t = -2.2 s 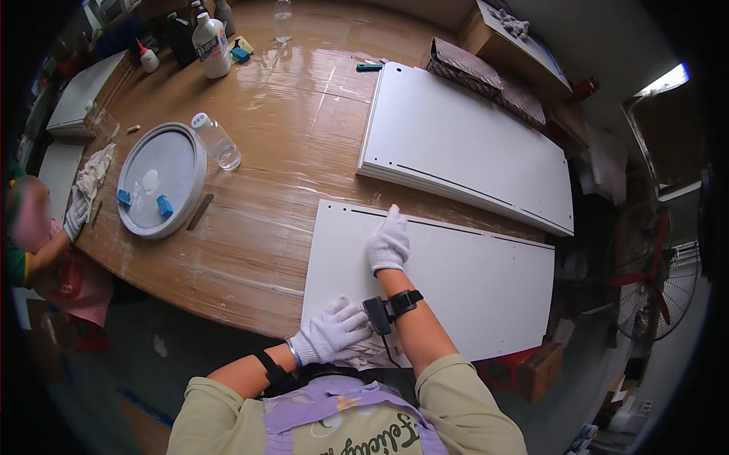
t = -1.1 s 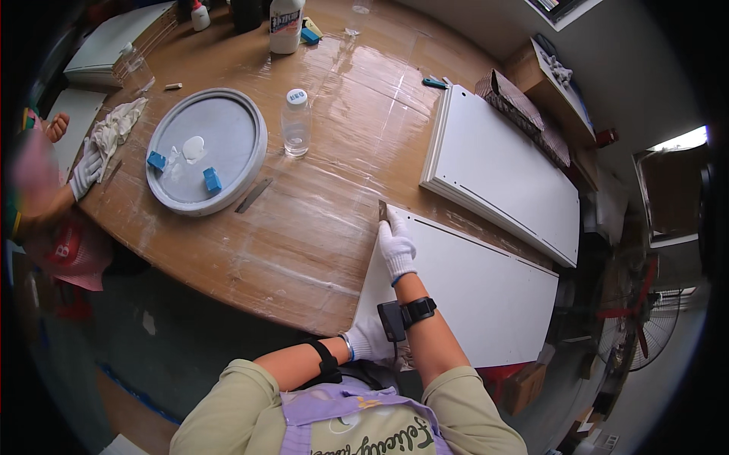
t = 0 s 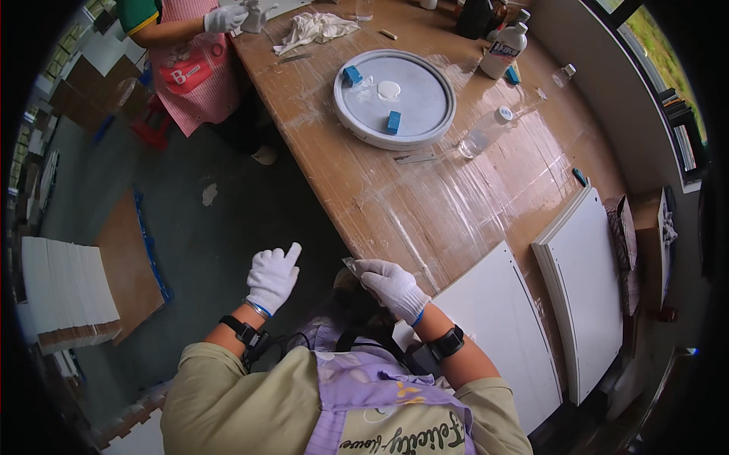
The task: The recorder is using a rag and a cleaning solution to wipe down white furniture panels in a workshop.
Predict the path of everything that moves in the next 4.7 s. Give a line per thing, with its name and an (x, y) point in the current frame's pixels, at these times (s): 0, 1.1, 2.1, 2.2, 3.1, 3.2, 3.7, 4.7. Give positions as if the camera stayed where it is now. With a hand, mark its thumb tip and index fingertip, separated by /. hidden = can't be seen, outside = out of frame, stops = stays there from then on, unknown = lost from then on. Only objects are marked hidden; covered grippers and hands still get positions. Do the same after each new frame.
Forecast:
crumpled off-white rag: hidden (436, 354) (294, 351) (295, 350) (306, 351) (306, 354) (391, 363) (471, 365)
thin metal scraper blade: (353, 267) (497, 246) (457, 271) (456, 279) (441, 342) (450, 357) (458, 379) outside
left hand: (295, 269)/(295, 247) (424, 365)/(424, 360) (293, 361)/(281, 344) (294, 361)/(283, 343) (294, 359)/(292, 346) (295, 360)/(294, 348) (373, 367)/(380, 358) (450, 366)/(470, 366)
right hand: (363, 279)/(355, 270) (495, 257)/(497, 241) (449, 288)/(450, 268) (423, 304)/(422, 288) (436, 359)/(447, 346) (446, 378)/(462, 365) (452, 399)/(460, 388) outside

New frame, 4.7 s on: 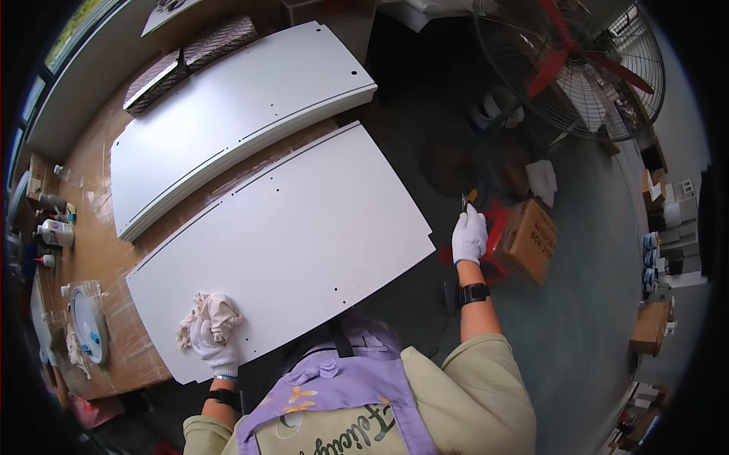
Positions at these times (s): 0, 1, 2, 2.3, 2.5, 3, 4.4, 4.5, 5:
crumpled off-white rag: (211, 316) (211, 318) (216, 319) (218, 315) (218, 312) (203, 314) (237, 227) (243, 210) (253, 223)
thin metal scraper blade: (464, 202) (260, 203) hidden hidden hidden (193, 282) hidden hidden hidden
left hand: (222, 329)/(207, 320) (232, 327)/(214, 322) (236, 327)/(216, 320) (238, 328)/(222, 313) (238, 325)/(221, 310) (224, 334)/(195, 313) (209, 356)/(194, 345) (203, 357)/(191, 349) (192, 356)/(184, 359)
right hand: (453, 212)/(458, 203) (281, 199)/(273, 189) (406, 130)/(407, 123) (435, 119)/(429, 117) (385, 129)/(375, 120) (196, 286)/(193, 280) (213, 227)/(207, 207) (222, 210)/(217, 187) (221, 211)/(217, 185)

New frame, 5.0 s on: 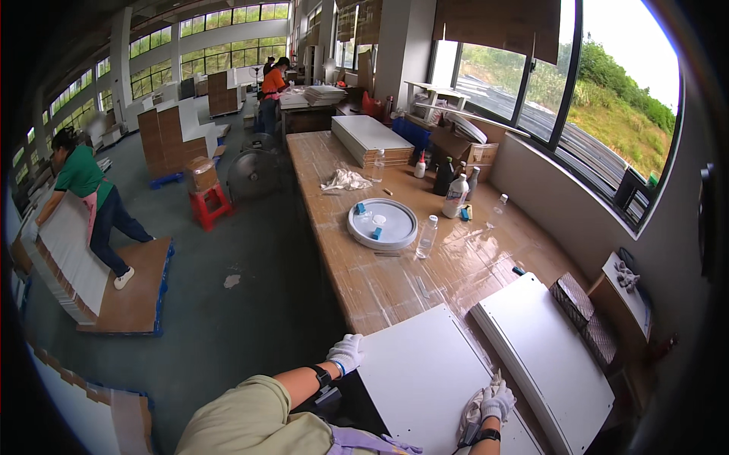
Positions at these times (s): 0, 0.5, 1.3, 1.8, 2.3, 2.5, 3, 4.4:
white furniture panel: (439, 392) (439, 392) (439, 392) (439, 392) (439, 392) (439, 392) (439, 392) (455, 417)
crumpled off-white rag: (475, 415) (477, 409) hidden hidden hidden hidden hidden outside
left hand: (366, 353)/(359, 341) (365, 353)/(355, 337) (369, 355)/(360, 353) (369, 356)/(360, 358) (367, 357)/(358, 360) (368, 357)/(357, 362) (369, 356)/(355, 362) (367, 342)/(351, 343)

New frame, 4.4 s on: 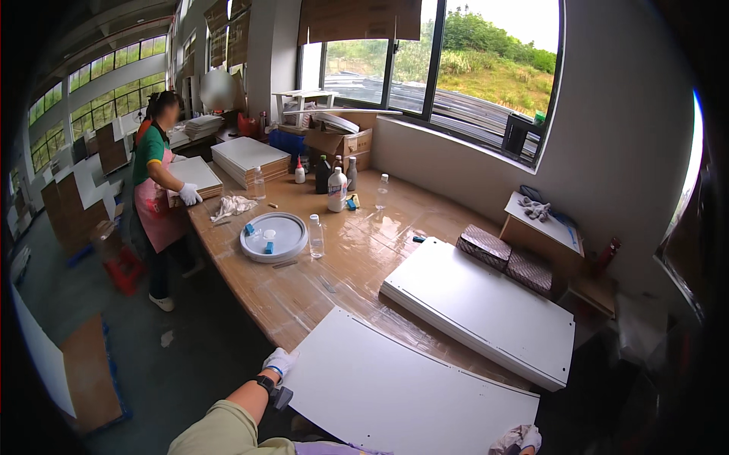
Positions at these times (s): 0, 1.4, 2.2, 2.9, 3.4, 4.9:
white furniture panel: (404, 392) (392, 342) (378, 319) (433, 335) (479, 372) (513, 389)
crumpled off-white rag: (509, 440) (538, 397) (332, 292) (388, 320) (531, 396) (570, 412)
left hand: (298, 353)/(285, 358) (311, 272)/(319, 280) (319, 279)/(331, 275) (306, 255)/(307, 259) (271, 245)/(269, 233) (450, 323)/(432, 314)
right hand: (530, 430)/(534, 433) (555, 369)/(554, 371) (337, 257)/(351, 269) (345, 275)/(354, 279) (542, 377)/(543, 374) (589, 376)/(586, 375)

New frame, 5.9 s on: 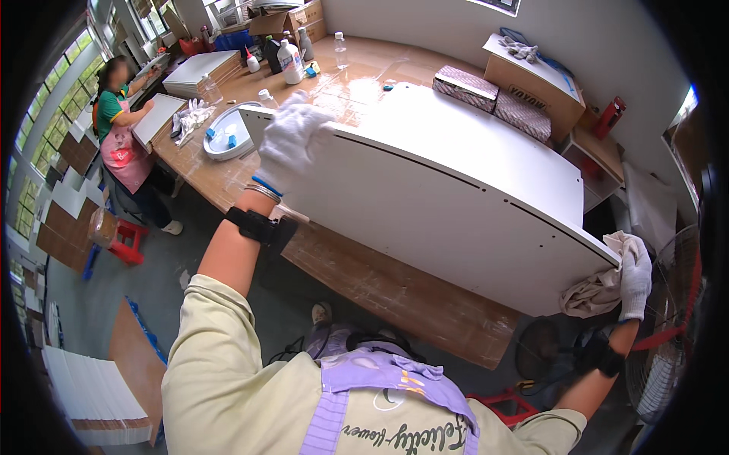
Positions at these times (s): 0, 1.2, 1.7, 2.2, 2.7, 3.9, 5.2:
left hand: (333, 133)/(334, 118) (401, 206)/(389, 210) (404, 208)/(392, 214) (402, 206)/(391, 211) (399, 208)/(389, 215) (404, 208)/(394, 214) (405, 209)/(403, 219)

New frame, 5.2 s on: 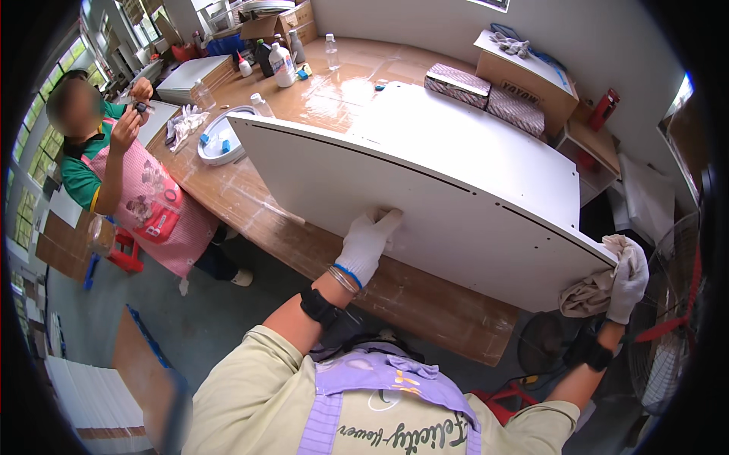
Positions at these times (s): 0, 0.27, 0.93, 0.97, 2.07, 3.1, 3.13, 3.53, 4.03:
white furniture panel: (415, 218) (414, 219) (414, 219) (414, 220) (414, 219) (401, 215) (398, 216) (407, 218) (405, 222)
left hand: (398, 210)/(396, 221) (398, 213)/(395, 221) (397, 212)/(395, 220) (397, 212)/(396, 220) (399, 211)/(398, 218) (464, 216)/(481, 183) (460, 215)/(477, 180) (383, 173)/(381, 140) (268, 136)/(263, 115)

